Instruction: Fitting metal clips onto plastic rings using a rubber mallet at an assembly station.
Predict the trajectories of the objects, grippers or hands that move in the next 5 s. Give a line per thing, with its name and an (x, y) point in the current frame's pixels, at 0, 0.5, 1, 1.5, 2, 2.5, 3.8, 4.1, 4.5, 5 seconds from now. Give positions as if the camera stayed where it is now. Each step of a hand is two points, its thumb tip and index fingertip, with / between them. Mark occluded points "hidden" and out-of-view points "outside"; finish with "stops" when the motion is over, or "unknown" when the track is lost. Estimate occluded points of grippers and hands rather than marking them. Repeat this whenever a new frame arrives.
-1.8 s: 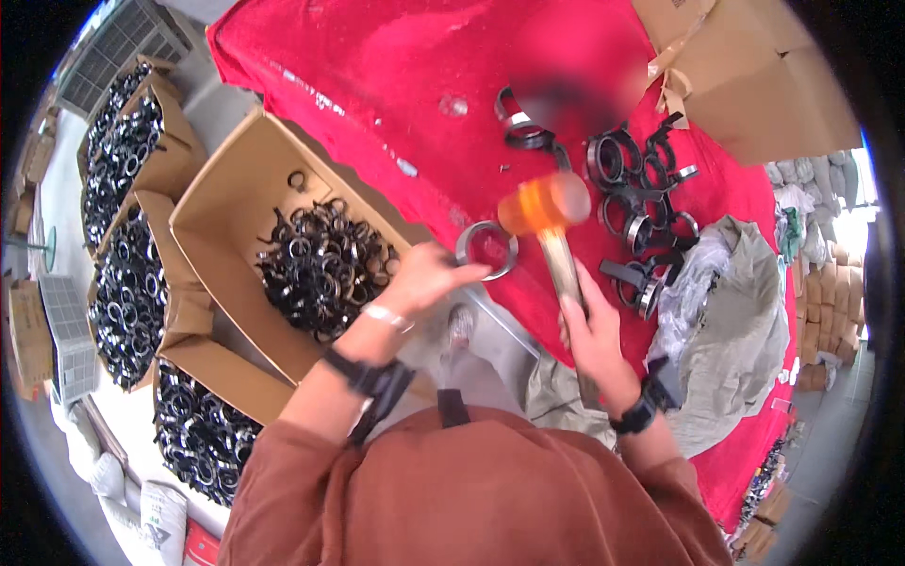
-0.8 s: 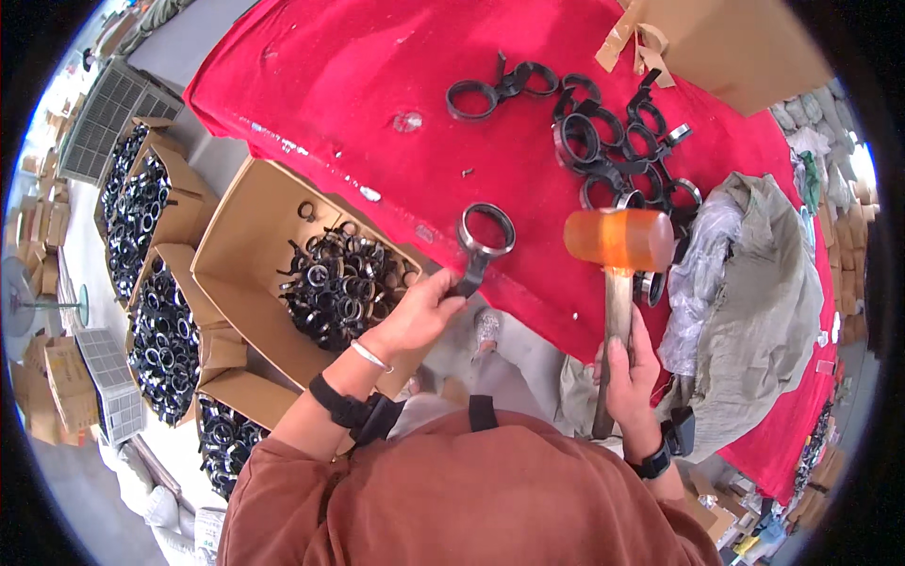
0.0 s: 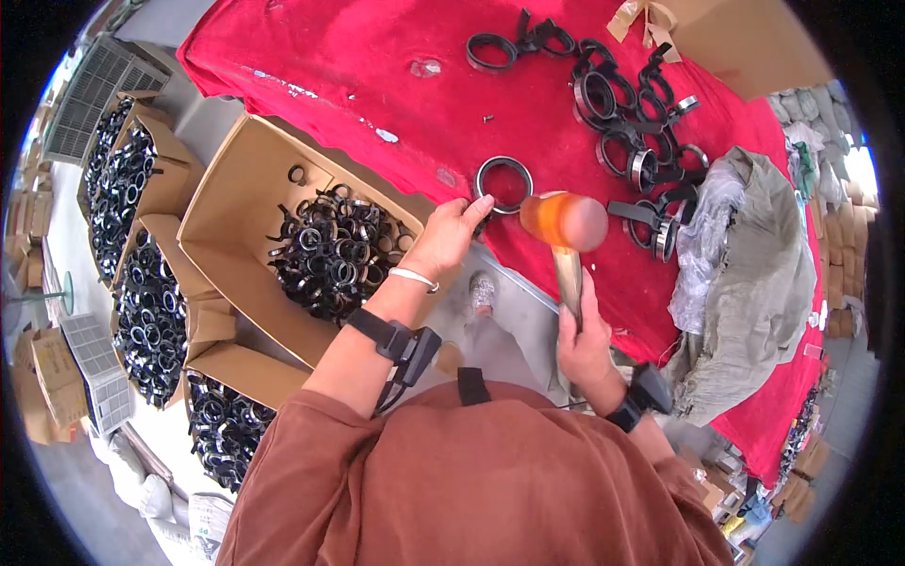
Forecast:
orange rubber mallet with wooden handle: (566, 248) (502, 154) (571, 187) (632, 208) (605, 264) (566, 179) (563, 209) (592, 202) (543, 236) (518, 104)
left hand: (491, 203)/(476, 229) (483, 200)/(474, 220) (482, 203)/(471, 221) (469, 194)/(477, 219) (476, 190)/(484, 211) (509, 215)/(476, 212) (506, 225)/(486, 231) (482, 214)/(474, 229) (487, 211)/(483, 229) (488, 208)/(480, 222)
right hand: (581, 304)/(606, 265) (536, 215)/(542, 167) (579, 245)/(592, 214) (618, 256)/(632, 213) (578, 297)/(597, 256) (585, 235)/(591, 179) (568, 255)/(580, 214) (587, 264)/(604, 217) (550, 280)/(561, 227) (530, 184)/(534, 120)

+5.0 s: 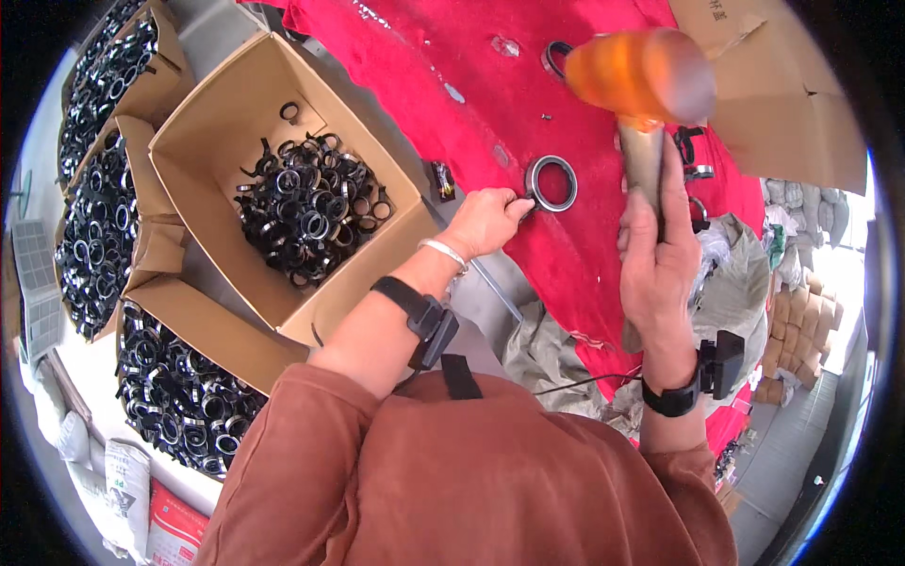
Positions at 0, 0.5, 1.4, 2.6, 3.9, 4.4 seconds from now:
orange rubber mallet with wooden handle: (641, 130) (616, 210) (604, 225) (609, 219) (613, 219) (612, 212)
left hand: (532, 203)/(515, 214) (531, 212)/(514, 222) (752, 480)/(735, 458) (704, 393)/(691, 381) (771, 467)/(764, 439) unknown
right hand: (622, 202)/(646, 150) (612, 239)/(626, 205) (605, 252)/(611, 225) (613, 251)/(613, 223) stops

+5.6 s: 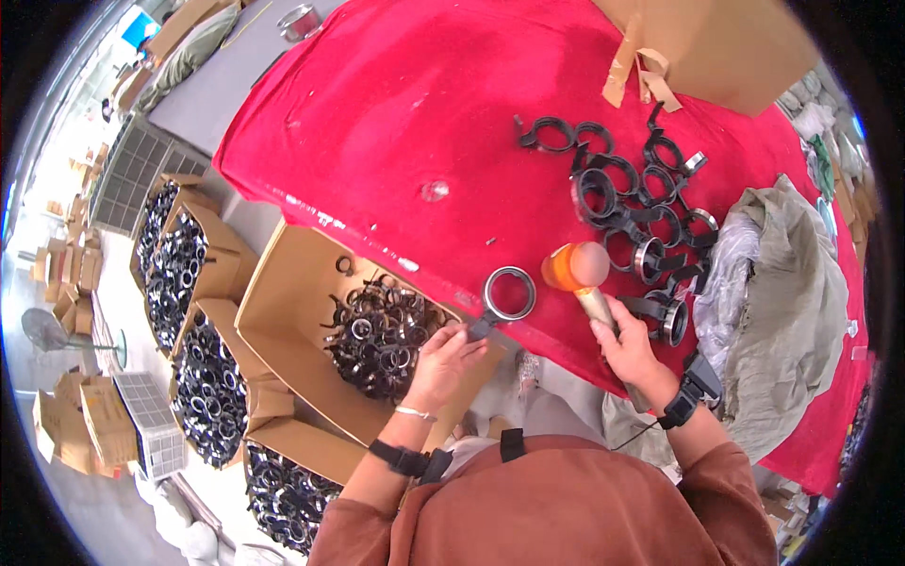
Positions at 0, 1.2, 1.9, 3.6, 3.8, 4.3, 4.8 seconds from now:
orange rubber mallet with wooden handle: (588, 294) (499, 289) (554, 271) (480, 278) (501, 297) (542, 270) (572, 274)
left hand: (459, 332)/(464, 325) (501, 310)/(498, 329) (492, 311)/(491, 327) (520, 323)/(499, 329) (526, 323)/(503, 330) (524, 319)/(500, 328) (502, 311)/(495, 329)
right hand: (596, 326)/(600, 299) (531, 323)/(529, 282) (569, 322)/(574, 277) (518, 340)/(505, 285) (527, 349)/(518, 303) (561, 310)/(564, 268) (577, 326)/(590, 279)

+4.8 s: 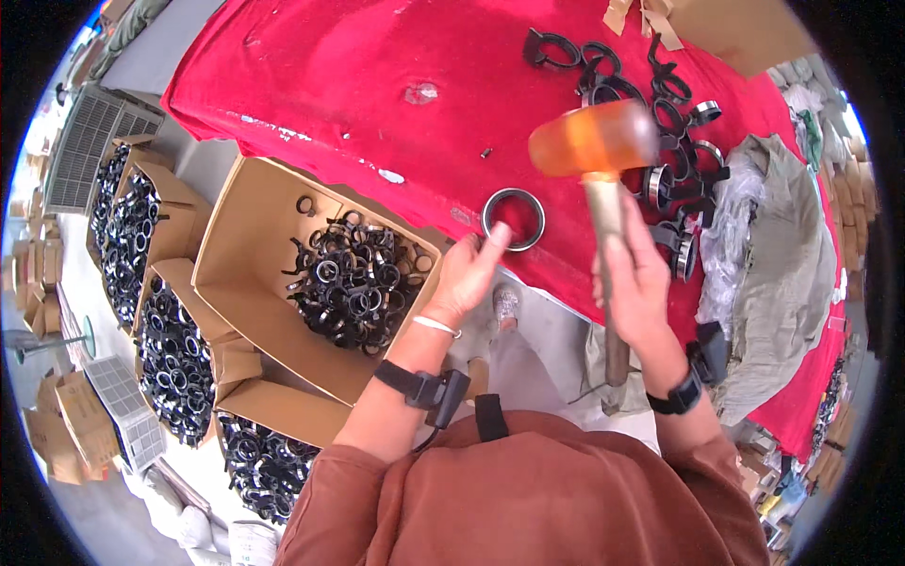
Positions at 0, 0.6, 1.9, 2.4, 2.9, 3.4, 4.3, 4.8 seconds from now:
orange rubber mallet with wooden handle: (601, 184) (633, 287) (671, 311) (611, 276) (617, 274) (602, 144) (598, 151) (630, 202)
black plastic ring with metal band: (683, 255) hidden (639, 206) (536, 223) stops
left hand: (506, 231)/(493, 254) (481, 210)/(490, 246) (588, 248)/(569, 224) (511, 237)/(502, 263) (517, 239)/(504, 262) (511, 242)/(502, 263) (507, 233)/(506, 261) (509, 235)/(500, 259)
right hand: (609, 244)/(620, 192) (603, 333)/(619, 283) (670, 345)/(673, 318) (614, 326)/(630, 281) (614, 332)/(634, 280) (611, 224)/(626, 162) (600, 210)/(606, 143) (619, 251)/(629, 204)

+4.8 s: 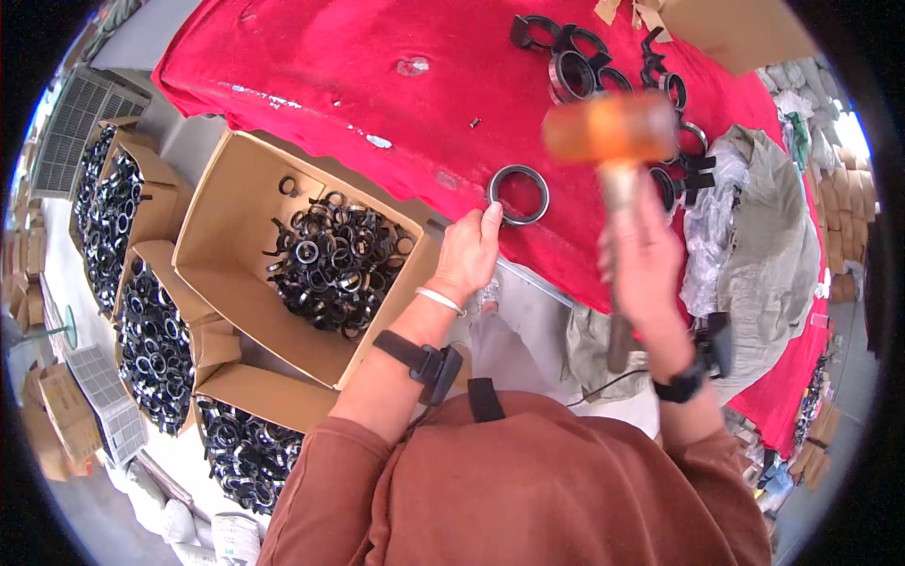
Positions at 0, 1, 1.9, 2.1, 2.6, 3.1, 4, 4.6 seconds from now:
orange rubber mallet with wooden handle: (617, 173) (599, 259) (532, 204) (587, 131) (612, 227) (615, 275) (629, 238) (574, 148)
black plastic ring with metal band: (518, 195) (528, 194) (540, 195) (527, 196) (531, 193) (529, 189) (530, 195) (523, 199)
left hand: (495, 205)/(486, 231) (538, 224)/(492, 234) (544, 216)/(502, 221) (540, 227)/(497, 239) (501, 196)/(505, 232) (497, 193)/(500, 217) (500, 196)/(504, 224) (489, 196)/(495, 227)
right hand: (606, 219)/(615, 175) (595, 307)/(603, 267) (560, 247)/(554, 200) (605, 201)/(606, 148) (619, 281)/(629, 226) (613, 327)/(631, 276) (618, 284)/(636, 243) (579, 207)/(585, 159)

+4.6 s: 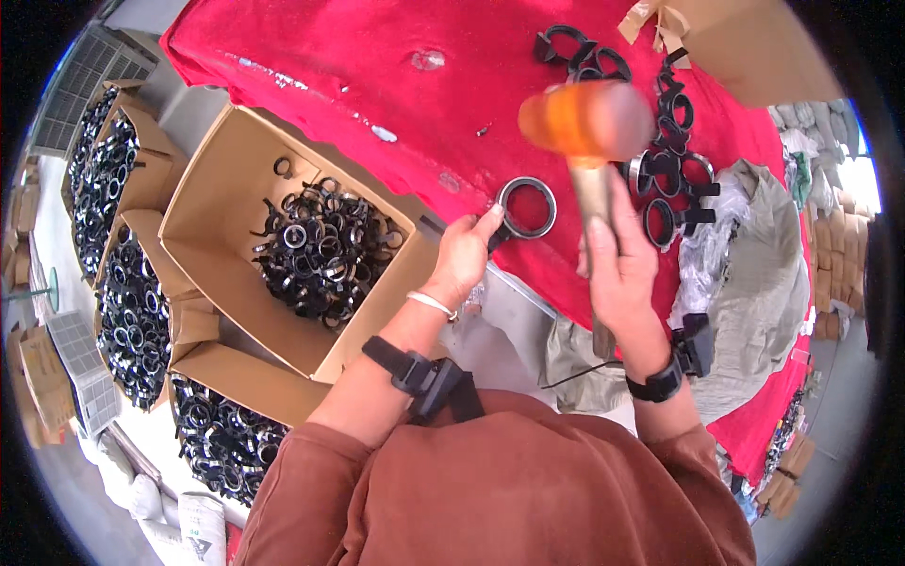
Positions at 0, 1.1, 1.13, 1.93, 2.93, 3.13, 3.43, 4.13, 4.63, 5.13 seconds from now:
orange rubber mallet with wooden handle: (588, 164) (609, 296) (610, 306) (639, 328) (705, 195) (651, 198) (602, 200) (628, 267) (562, 180) (588, 168)
black plastic ring with metal band: (526, 208) (423, 238) (392, 242) hidden hidden hidden hidden hidden hidden hidden
black plastic ring with metal band: (639, 173) (639, 173) (639, 173) (639, 173) (610, 219) (584, 244) (545, 226) (507, 191) (512, 193) (521, 191)
left hand: (492, 201)/(494, 232) (437, 267)/(411, 245) (401, 270)/(369, 244) (673, 152)/(660, 122) (670, 166)/(653, 193) (581, 186)/(579, 198) (535, 253)/(522, 258) (499, 204)/(487, 232) (501, 201)/(492, 231) (493, 198)/(497, 227)
right hand: (586, 226)/(597, 177) (603, 344)/(618, 297) (607, 351)/(623, 306) (634, 367)/(646, 334) (669, 242)/(674, 230) (622, 246)/(626, 231) (583, 231)/(581, 235) (609, 318)/(631, 275) (560, 260)/(574, 207) (602, 212)/(600, 188)

